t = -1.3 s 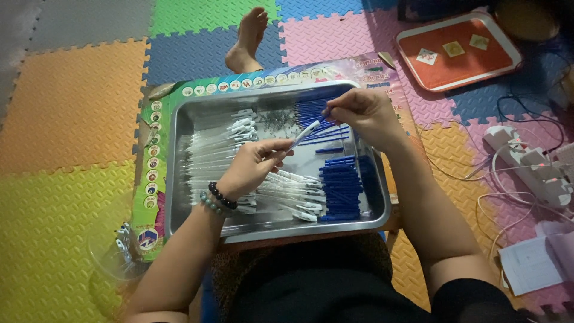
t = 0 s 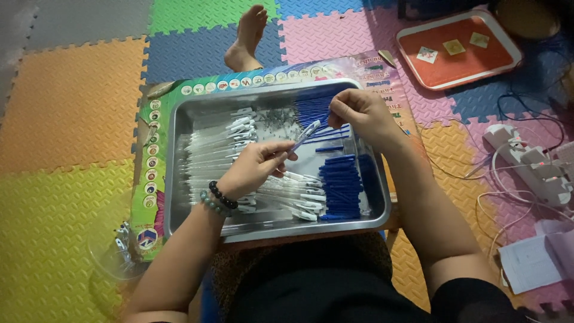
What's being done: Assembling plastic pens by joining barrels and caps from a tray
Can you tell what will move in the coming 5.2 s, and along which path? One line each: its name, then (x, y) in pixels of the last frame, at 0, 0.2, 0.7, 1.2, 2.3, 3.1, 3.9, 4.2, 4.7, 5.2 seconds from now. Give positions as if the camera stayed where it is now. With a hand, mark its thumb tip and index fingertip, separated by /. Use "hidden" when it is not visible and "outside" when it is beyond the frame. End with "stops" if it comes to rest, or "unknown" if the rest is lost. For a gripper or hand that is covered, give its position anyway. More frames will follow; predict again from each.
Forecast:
clear pen barrel with white clip: hidden hidden hidden hidden hidden hidden (300, 185) (292, 134) (292, 137) (285, 134)
left hand: (283, 155)/(294, 143) (285, 155)/(293, 143) (282, 152)/(291, 139) (283, 155)/(292, 142) (165, 163)/(180, 128) (84, 201)/(74, 189) (293, 189)/(299, 182) (296, 144)/(293, 127) (301, 148)/(291, 134) (293, 145)/(278, 114)
right hand: (333, 102)/(330, 108) (327, 115)/(323, 113) (327, 118)/(320, 116) (321, 116)/(328, 135) (313, 129)/(311, 126) (316, 127)/(316, 126) (318, 123)/(316, 116) (317, 129)/(309, 118) (310, 142)/(305, 130) (318, 121)/(315, 117)

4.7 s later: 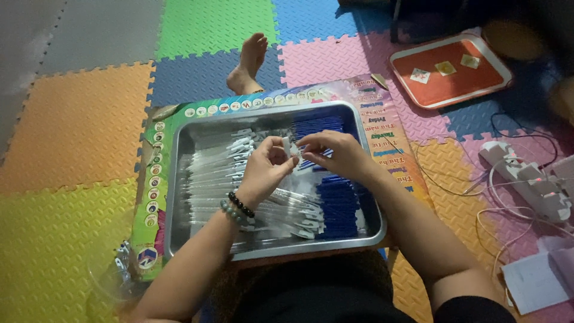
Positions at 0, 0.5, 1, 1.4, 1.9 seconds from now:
left hand: (297, 161)/(287, 147) (289, 157)/(274, 128) (297, 163)/(297, 143) (293, 159)/(297, 141) (291, 162)/(293, 146)
right hand: (306, 154)/(301, 143) (313, 134)/(310, 130) (310, 137)/(307, 136) (309, 142)/(302, 135) (325, 165)/(329, 158)

